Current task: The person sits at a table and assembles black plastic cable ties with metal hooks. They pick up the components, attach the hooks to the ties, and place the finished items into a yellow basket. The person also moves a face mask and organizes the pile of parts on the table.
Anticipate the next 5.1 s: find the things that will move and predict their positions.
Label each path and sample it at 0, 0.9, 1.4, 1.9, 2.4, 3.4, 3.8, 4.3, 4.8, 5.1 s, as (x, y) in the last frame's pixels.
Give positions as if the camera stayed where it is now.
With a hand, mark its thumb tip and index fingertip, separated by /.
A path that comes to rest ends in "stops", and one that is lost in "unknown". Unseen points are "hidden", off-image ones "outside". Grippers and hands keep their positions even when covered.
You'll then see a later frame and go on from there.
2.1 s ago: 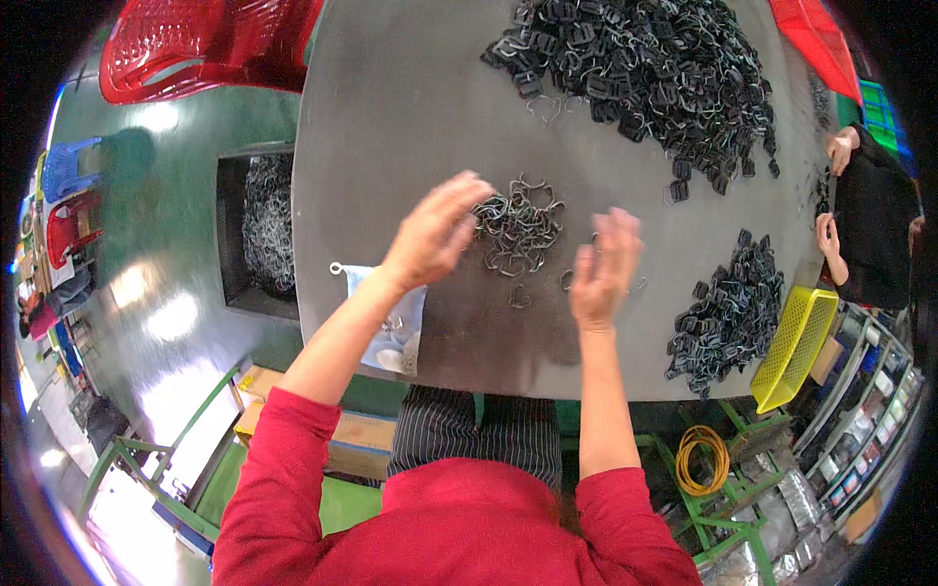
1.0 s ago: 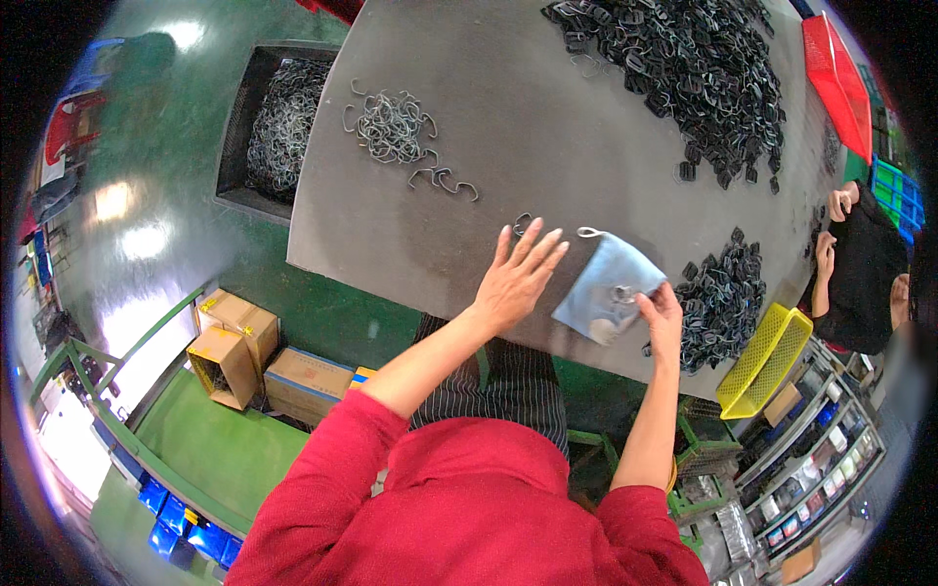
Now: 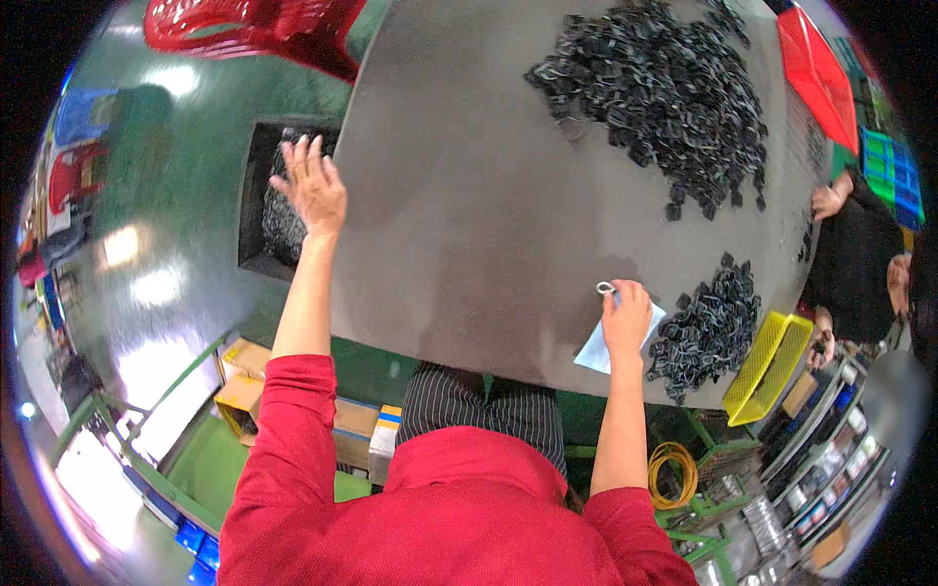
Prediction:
bunch of black buckles with hooks: hidden (609, 174) (560, 219) (533, 220) (528, 218) (512, 214) stops
handful of black plastic buckles: hidden hidden hidden hidden hidden (527, 204) (505, 199) (473, 193) (497, 206) (510, 214)
handful of black plastic buckles: hidden hidden hidden hidden hidden hidden (632, 270) (601, 283) (582, 253) (595, 262)
left hand: (328, 159)/(318, 138) (600, 161)/(597, 146) (480, 184)/(486, 166) (523, 168)/(533, 158) (583, 213)/(583, 190) (540, 187)/(537, 183) (571, 166)/(551, 152) (499, 182)/(502, 184) (551, 199)/(533, 187) (545, 200)/(544, 207)
right hand: (608, 297)/(617, 282) (588, 192)/(616, 158) (625, 234)/(631, 216) (585, 182)/(597, 164) (633, 208)/(642, 194) (593, 231)/(610, 217) (624, 253)/(617, 249) (588, 287)/(594, 282) (561, 255)/(571, 246) (629, 246)/(632, 251)

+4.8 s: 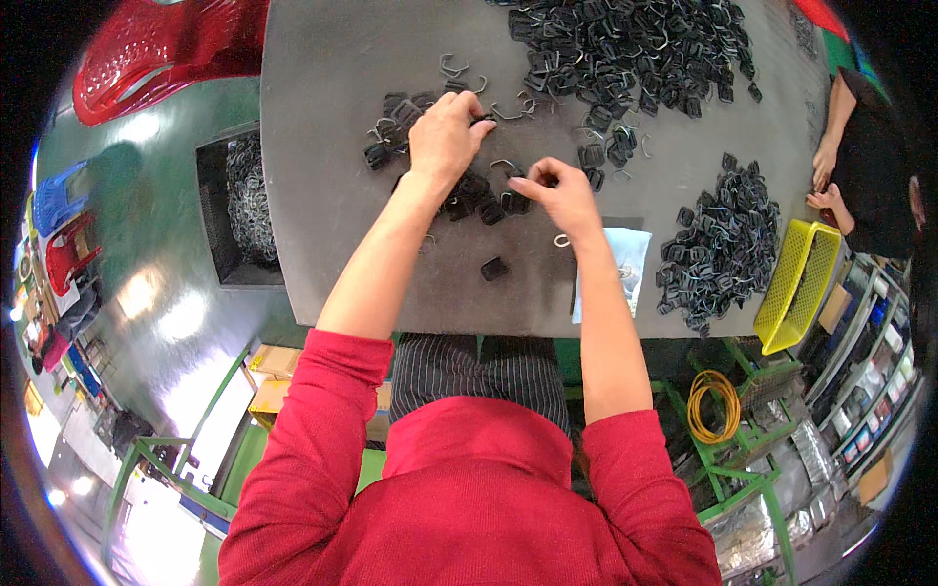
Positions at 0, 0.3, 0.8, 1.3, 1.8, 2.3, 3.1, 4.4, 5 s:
handful of black plastic buckles: (413, 152) (433, 156) (434, 163) (435, 171) hidden hidden (546, 139) (606, 183) hidden
handful of black plastic buckles: (545, 180) (563, 188) (591, 202) (618, 216) (635, 225) (633, 164) (616, 168) (678, 217) (794, 302)
left hand: (492, 128)/(468, 120) (468, 129)/(473, 138) (518, 224)/(505, 207) (456, 149)/(468, 159) (594, 162)/(583, 141) (567, 127)/(562, 122) (575, 150)/(563, 142) (627, 155)/(623, 162) (841, 287)/(831, 263)
right hand: (520, 187)/(531, 175) (601, 161)/(608, 166) (587, 169)/(601, 175) (606, 185)/(609, 180) (635, 210)/(635, 195) (615, 167)/(624, 156) (596, 163)/(598, 157) (684, 208)/(674, 206) (814, 299)/(807, 295)

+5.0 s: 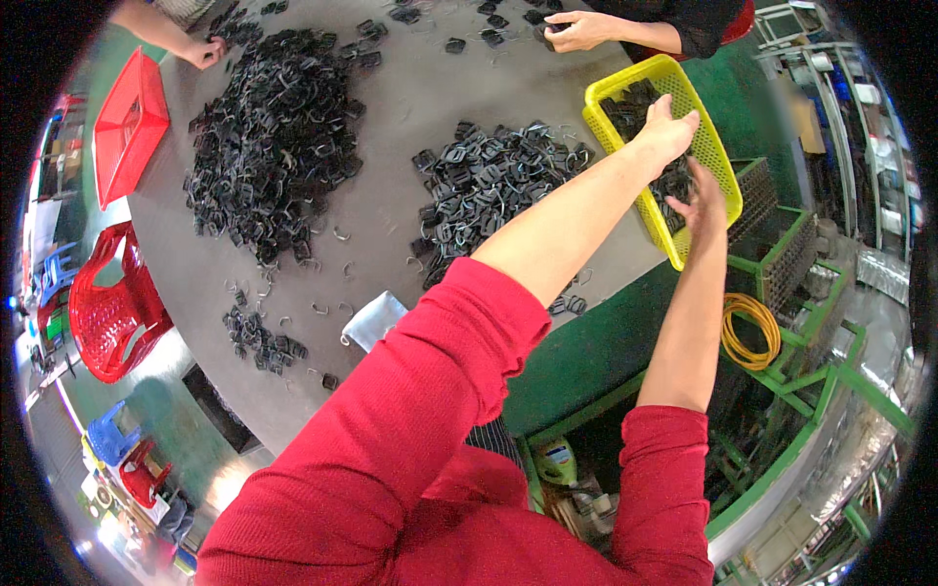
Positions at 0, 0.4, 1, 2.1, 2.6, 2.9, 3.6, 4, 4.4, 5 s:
stack of black plastic buckles: hidden hidden hidden hidden (240, 326) (243, 330) (252, 338) (256, 342) (218, 370) (231, 356)
left hand: (690, 117)/(666, 104) (342, 248)/(340, 236) (223, 323)/(224, 317) (234, 304)/(235, 307) (234, 322)/(238, 328) (249, 316)/(240, 317) (249, 337)/(243, 336) (255, 338)/(249, 339) (209, 358)/(217, 353) (226, 340)/(233, 337)
right hand: (692, 162)/(692, 164) (413, 233)/(412, 206) (249, 307)/(242, 285) (246, 295)/(252, 284) (266, 294)/(272, 283) (272, 300)/(274, 283) (256, 314)/(265, 303) (250, 325)/(258, 321) (257, 330)/(264, 323) (283, 314)/(289, 298)

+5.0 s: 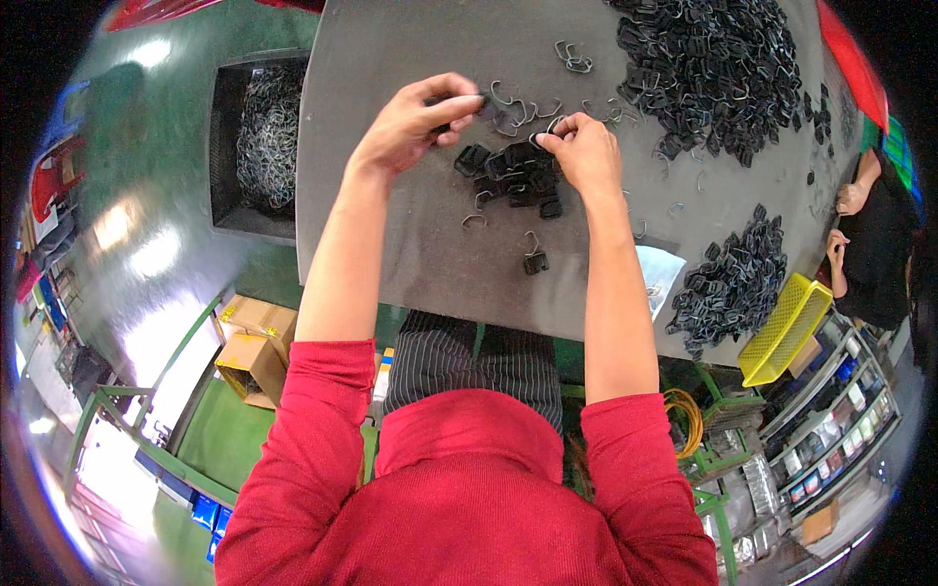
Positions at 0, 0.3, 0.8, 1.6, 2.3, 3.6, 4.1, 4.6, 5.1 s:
stack of black plastic buckles: (444, 120) (438, 129) (426, 147) (415, 165) (405, 182) (460, 192) (647, 228) (793, 367) hidden
left hand: (478, 98)/(479, 102) (498, 130)/(485, 125) (440, 122)/(460, 114) (462, 162)/(457, 147) (414, 161)/(427, 166) (477, 171)/(484, 171) (655, 204)/(659, 202) (783, 371)/(800, 360) (712, 194)/(718, 185)
right hand: (541, 142)/(561, 133) (579, 138)/(598, 135) (534, 153)/(551, 146) (627, 183)/(617, 166) (579, 208)/(572, 199) (540, 223)/(549, 205) (675, 233)/(672, 221) (791, 363)/(800, 351) (790, 327)/(794, 327)

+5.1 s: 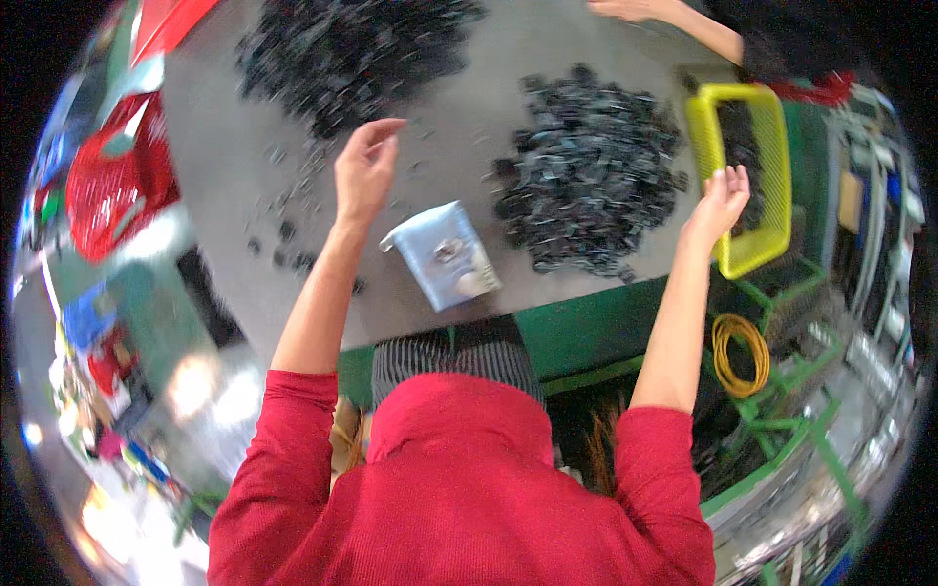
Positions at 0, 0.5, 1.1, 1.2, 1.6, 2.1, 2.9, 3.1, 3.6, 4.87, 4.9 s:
small stack of black plastic buckles: hidden hidden (328, 255) (330, 249) (326, 233) (338, 238) (347, 225) (352, 222) (329, 233) (416, 209) (419, 208)
left hand: (394, 143)/(399, 129) (311, 252)/(284, 246) (242, 261)/(250, 260) (255, 254)/(256, 256) (264, 246)/(263, 248) (227, 278)/(234, 277) (251, 275)/(261, 274) (299, 258)/(295, 263) (275, 278)/(280, 277) (426, 230)/(420, 208) (431, 229)/(427, 207)
right hand: (712, 169)/(726, 165) (366, 292)/(362, 277) (329, 261)/(329, 245) (330, 257)/(331, 243) (318, 240)/(327, 231) (329, 228)/(347, 230) (334, 225)/(337, 216) (339, 222)/(338, 216) (329, 250)/(335, 238) (425, 179)/(400, 193) (435, 177)/(414, 188)

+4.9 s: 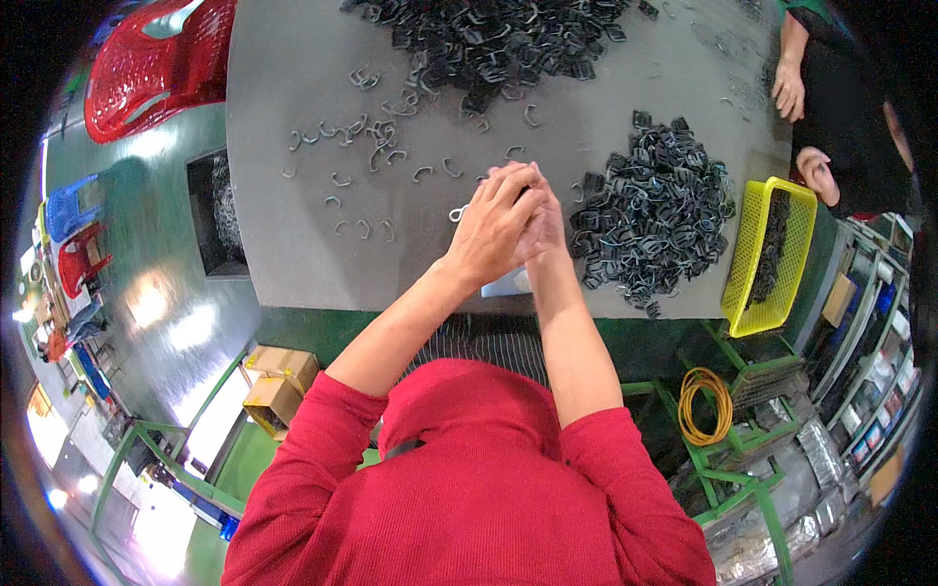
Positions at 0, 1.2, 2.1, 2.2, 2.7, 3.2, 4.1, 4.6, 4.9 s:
bunch of silver metal hooks: (366, 142) (332, 147) (334, 149) (334, 149) (289, 194) (272, 203) hidden hidden hidden
bunch of black buckles with hooks: hidden hidden hidden hidden hidden hidden hidden (458, 61) (399, 113)
left hand: (532, 216)/(541, 195) (412, 143)/(401, 112) (448, 151)/(437, 113) (430, 110)/(415, 76) (345, 190)/(323, 164) (302, 179)/(286, 156) (306, 129)/(300, 107) (449, 48)/(441, 30) (390, 85)/(392, 73)
right hand: (540, 167)/(516, 170) (695, 249)/(714, 234) (471, 147)/(472, 122) (497, 155)/(499, 134) (502, 198)/(499, 183) (441, 189)/(435, 175) (528, 127)/(553, 102) (469, 85)/(485, 40) (400, 133)/(416, 96)

